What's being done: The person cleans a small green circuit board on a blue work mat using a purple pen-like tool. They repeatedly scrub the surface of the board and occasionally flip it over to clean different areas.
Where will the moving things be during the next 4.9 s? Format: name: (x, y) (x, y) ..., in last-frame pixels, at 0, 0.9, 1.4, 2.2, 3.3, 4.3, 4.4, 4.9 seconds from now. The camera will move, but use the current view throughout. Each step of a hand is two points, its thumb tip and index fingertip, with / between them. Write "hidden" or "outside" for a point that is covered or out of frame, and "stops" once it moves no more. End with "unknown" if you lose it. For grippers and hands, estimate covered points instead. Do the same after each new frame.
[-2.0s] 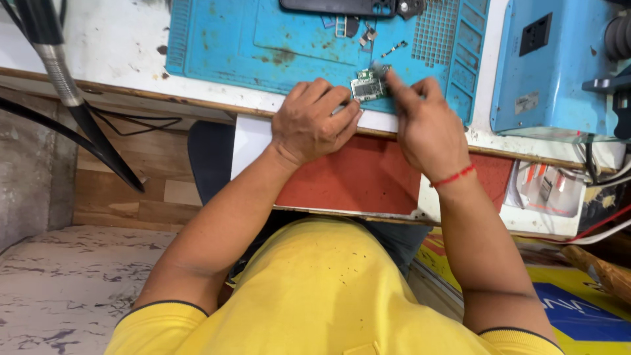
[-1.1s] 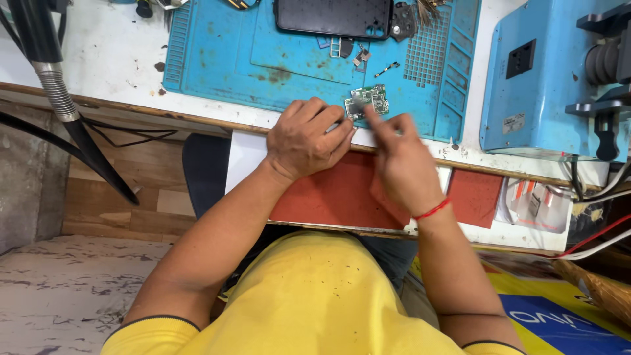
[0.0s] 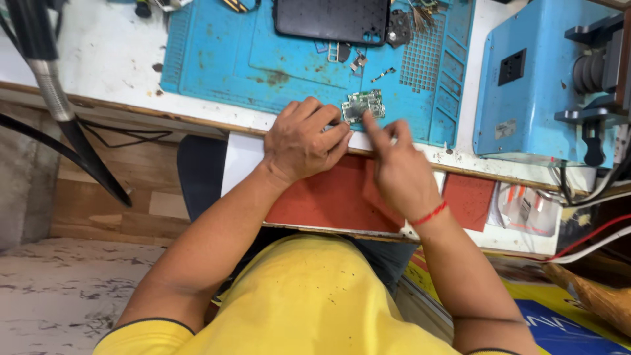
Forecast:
purple toothbrush: (360, 109) (378, 96) (377, 93) (357, 113) (380, 103) (357, 95) (357, 89) (367, 92)
left hand: (347, 132)/(341, 130) (348, 131)/(341, 129) (348, 129)/(343, 128) (347, 128)/(340, 106) (343, 137)/(351, 122) (345, 133)/(354, 119) stops
right hand: (384, 143)/(370, 109) (387, 147)/(375, 112) (391, 139)/(376, 105) (385, 148)/(369, 112) (391, 135)/(383, 102) (385, 130)/(365, 97) (386, 127)/(365, 95) (389, 134)/(371, 99)

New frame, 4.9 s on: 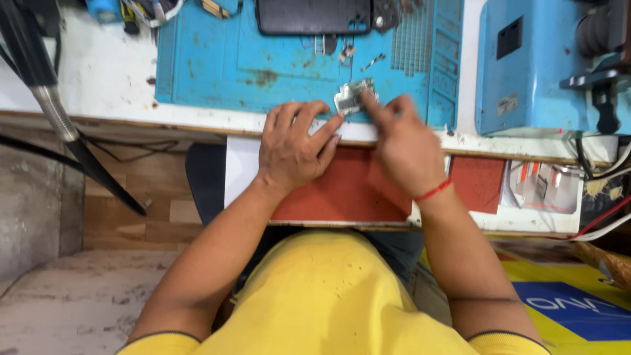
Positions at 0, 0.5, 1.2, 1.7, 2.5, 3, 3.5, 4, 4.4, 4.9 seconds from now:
purple toothbrush: (359, 91) (373, 83) (351, 101) (364, 95) (358, 86) (354, 102) (348, 108) (370, 92) (372, 88) (363, 96)
right hand: (385, 131)/(364, 97) (389, 118)/(377, 88) (382, 147)/(360, 104) (390, 138)/(371, 100) (379, 142)/(364, 98) (379, 137)/(364, 100) (383, 142)/(364, 103) (385, 138)/(370, 93) (390, 135)/(378, 93) (383, 142)/(370, 104)

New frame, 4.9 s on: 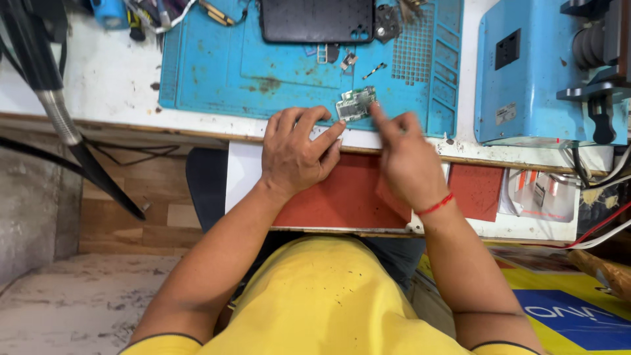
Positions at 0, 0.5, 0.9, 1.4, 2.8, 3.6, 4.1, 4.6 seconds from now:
purple toothbrush: (366, 102) (349, 119) (367, 99) (355, 112) (351, 118) (357, 105) (394, 135) (303, 229)
right hand: (386, 148)/(372, 110) (381, 157)/(367, 111) (381, 154)/(366, 115) (377, 148)/(360, 111) (370, 159)/(358, 125) (377, 145)/(363, 112) (397, 129)/(386, 97) (306, 230)/(275, 209)

